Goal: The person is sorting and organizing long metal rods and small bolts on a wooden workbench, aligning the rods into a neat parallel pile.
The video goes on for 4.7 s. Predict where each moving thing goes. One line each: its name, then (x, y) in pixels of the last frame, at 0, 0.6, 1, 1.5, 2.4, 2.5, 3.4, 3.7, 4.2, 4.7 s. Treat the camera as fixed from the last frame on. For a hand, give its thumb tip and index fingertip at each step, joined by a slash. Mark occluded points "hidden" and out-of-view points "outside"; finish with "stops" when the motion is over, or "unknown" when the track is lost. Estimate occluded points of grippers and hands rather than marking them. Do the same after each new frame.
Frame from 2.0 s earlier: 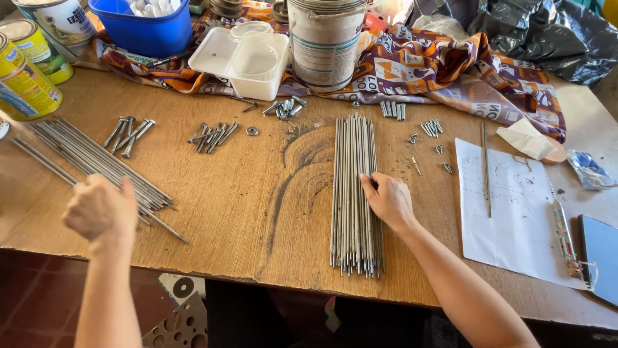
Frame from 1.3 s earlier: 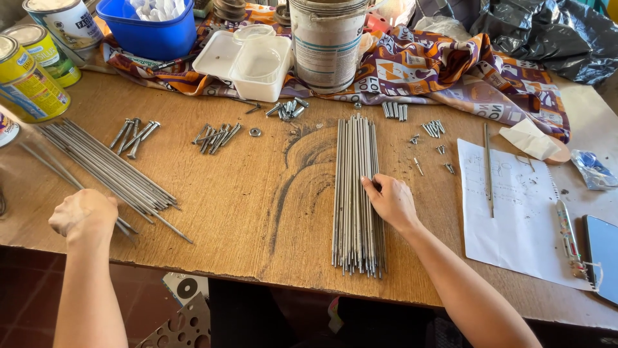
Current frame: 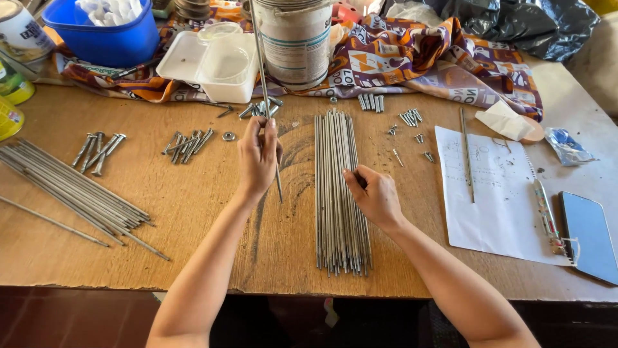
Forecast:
long grey metal rod: (267, 104) (347, 185) (346, 181) (345, 190) hidden hidden hidden hidden hidden hidden
long grey metal rod: hidden hidden hidden hidden hidden hidden (212, 200) (308, 158) (356, 141) (385, 138)
left hand: (272, 127)/(278, 133) (345, 203)/(343, 210) (345, 202)/(341, 210) (160, 166)/(142, 190) (91, 205)/(84, 207) (91, 207)/(84, 208) (223, 197)/(221, 202) (293, 189)/(290, 194) (335, 210)/(331, 212) (339, 227)/(340, 226)
right hand: (346, 172)/(355, 191) (347, 174)/(347, 193) (341, 179)/(344, 198) (341, 185)/(353, 200) (338, 187)/(350, 200) (338, 188)/(348, 199) (340, 180)/(353, 196) (344, 176)/(353, 193) (346, 175)/(338, 189) (369, 165)/(359, 174)

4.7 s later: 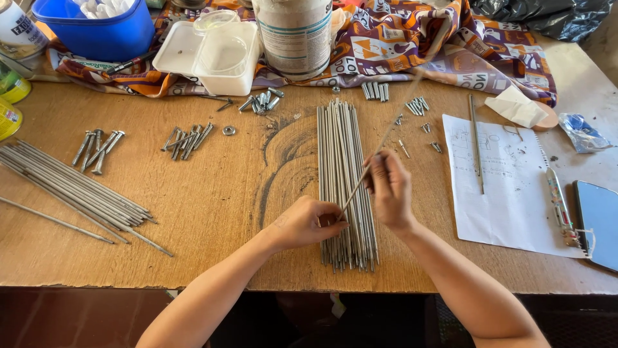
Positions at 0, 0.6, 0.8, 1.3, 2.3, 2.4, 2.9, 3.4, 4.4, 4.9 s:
long grey metal rod: (390, 130) (420, 118) (419, 120) (416, 128) (351, 172) (353, 182) hidden hidden hidden hidden
long grey metal rod: (52, 219) (52, 219) (52, 219) (52, 219) (52, 219) (52, 219) (52, 219) (28, 214) (259, 192) (344, 169)
left hand: (344, 224)/(345, 222) (341, 217)/(346, 207) (333, 201)/(340, 202) (298, 162)/(306, 166) (294, 160)/(296, 159) (294, 161)/(296, 161) (257, 168)/(252, 163) (46, 211)/(29, 235) (263, 218)/(259, 222) (344, 200)/(339, 203)
right hand: (374, 159)/(363, 168) (406, 138)/(391, 146) (404, 137)/(390, 144) (401, 134)/(391, 136) (353, 160)/(349, 160) (355, 165)/(348, 164) (360, 169)/(345, 164) (349, 174)/(340, 162) (346, 169)/(341, 160) (351, 166)/(347, 182)

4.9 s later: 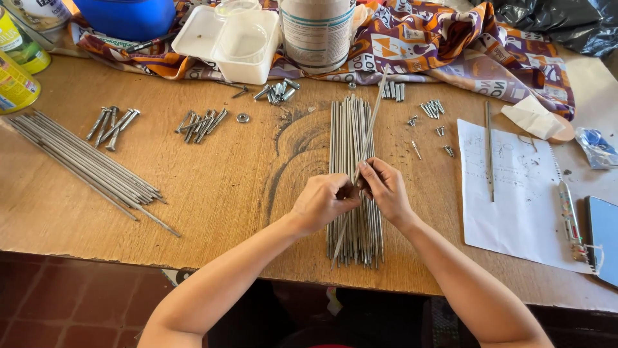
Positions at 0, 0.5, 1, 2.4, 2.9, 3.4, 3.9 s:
long grey metal rod: (110, 187) (110, 187) (110, 187) (94, 197) (273, 132) (333, 123) (356, 167)
left hand: (355, 198)/(349, 201) (346, 191)/(342, 199) (142, 146)/(147, 156) (90, 191)/(63, 180) (272, 140)/(274, 125) (333, 149)/(336, 140) (332, 155)/(334, 148)
right hand: (365, 164)/(359, 180) (363, 160)/(369, 174) (359, 165)/(369, 176) (363, 167)/(369, 162) (362, 164)/(362, 162) (338, 180)/(335, 187) (356, 174)/(360, 186)

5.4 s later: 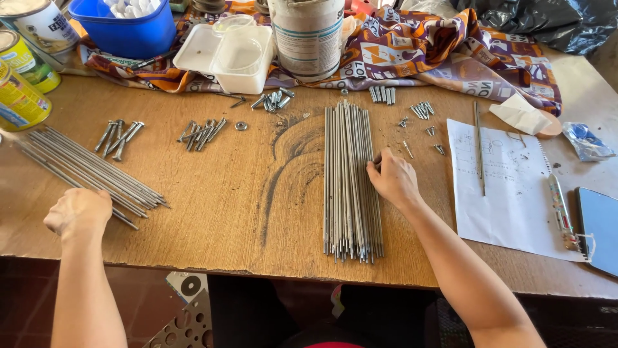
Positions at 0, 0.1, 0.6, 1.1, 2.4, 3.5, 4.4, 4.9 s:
long grey metal rod: (79, 188) (76, 189) (76, 193) (201, 190) (357, 145) (353, 171) hidden hidden
long grey metal rod: hidden hidden hidden (81, 193) (81, 193) (66, 191) (181, 156) (328, 121)
left hand: (101, 189)/(78, 208) (102, 191)/(81, 211) (87, 193)/(77, 218) (213, 189)/(216, 195) (328, 192)/(325, 197) (86, 195)/(50, 191) (184, 173)/(186, 179) (325, 143)/(324, 154)
right hand: (369, 165)/(376, 167) (369, 164)/(376, 168) (366, 165)/(376, 169) (363, 167)/(372, 159) (361, 158)/(364, 172) (350, 166)/(364, 182) (352, 161)/(359, 179) (354, 157)/(361, 176)

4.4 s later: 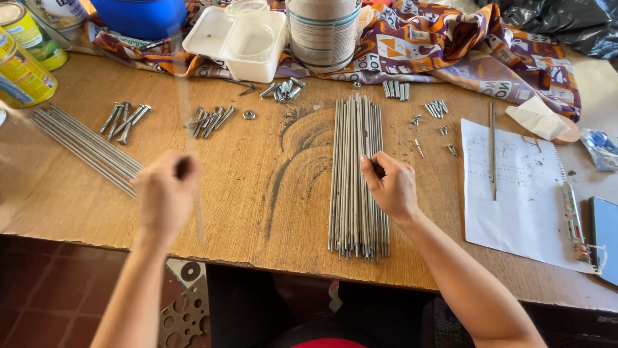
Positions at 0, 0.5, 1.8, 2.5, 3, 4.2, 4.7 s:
long grey metal rod: (190, 145) (346, 116) (357, 149) (391, 140) (364, 174) hidden hidden
left hand: (192, 161)/(193, 168) (338, 139)/(337, 150) (332, 159)/(331, 169) (319, 138)/(320, 153) (321, 142)/(322, 156) (95, 176)/(84, 196) (106, 170)/(87, 195)
right hand: (365, 158)/(370, 177) (368, 155)/(373, 175) (380, 147)/(378, 140) (384, 148)/(388, 164) (359, 162)/(372, 180) (360, 163)/(371, 184) (359, 167)/(372, 186)

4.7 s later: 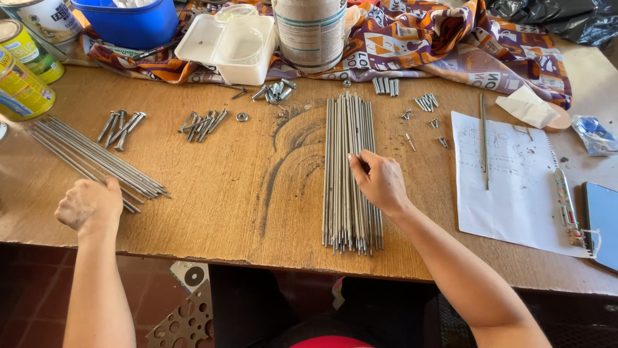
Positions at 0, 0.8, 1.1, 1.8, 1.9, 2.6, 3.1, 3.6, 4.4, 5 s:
long grey metal rod: (83, 172) (74, 186) (58, 194) (337, 157) (342, 149) (355, 136) (379, 126) (390, 125) (356, 167) hidden
left hand: (106, 175)/(89, 200) (104, 196)/(78, 219) (76, 209)/(49, 217) (286, 191)/(295, 186) (294, 177)/(303, 172) (313, 171)/(318, 165) (309, 162)/(314, 160) (300, 153)/(305, 150) (288, 142)/(287, 140) (288, 143)/(287, 142)
right hand: (349, 159)/(363, 177) (347, 163)/(360, 178) (347, 164)/(360, 179) (399, 127)/(393, 123) (408, 121)/(406, 117) (350, 148)/(344, 147) (369, 136)/(359, 140) (368, 136)/(362, 134) (361, 155)/(357, 151) (358, 161)/(353, 159)

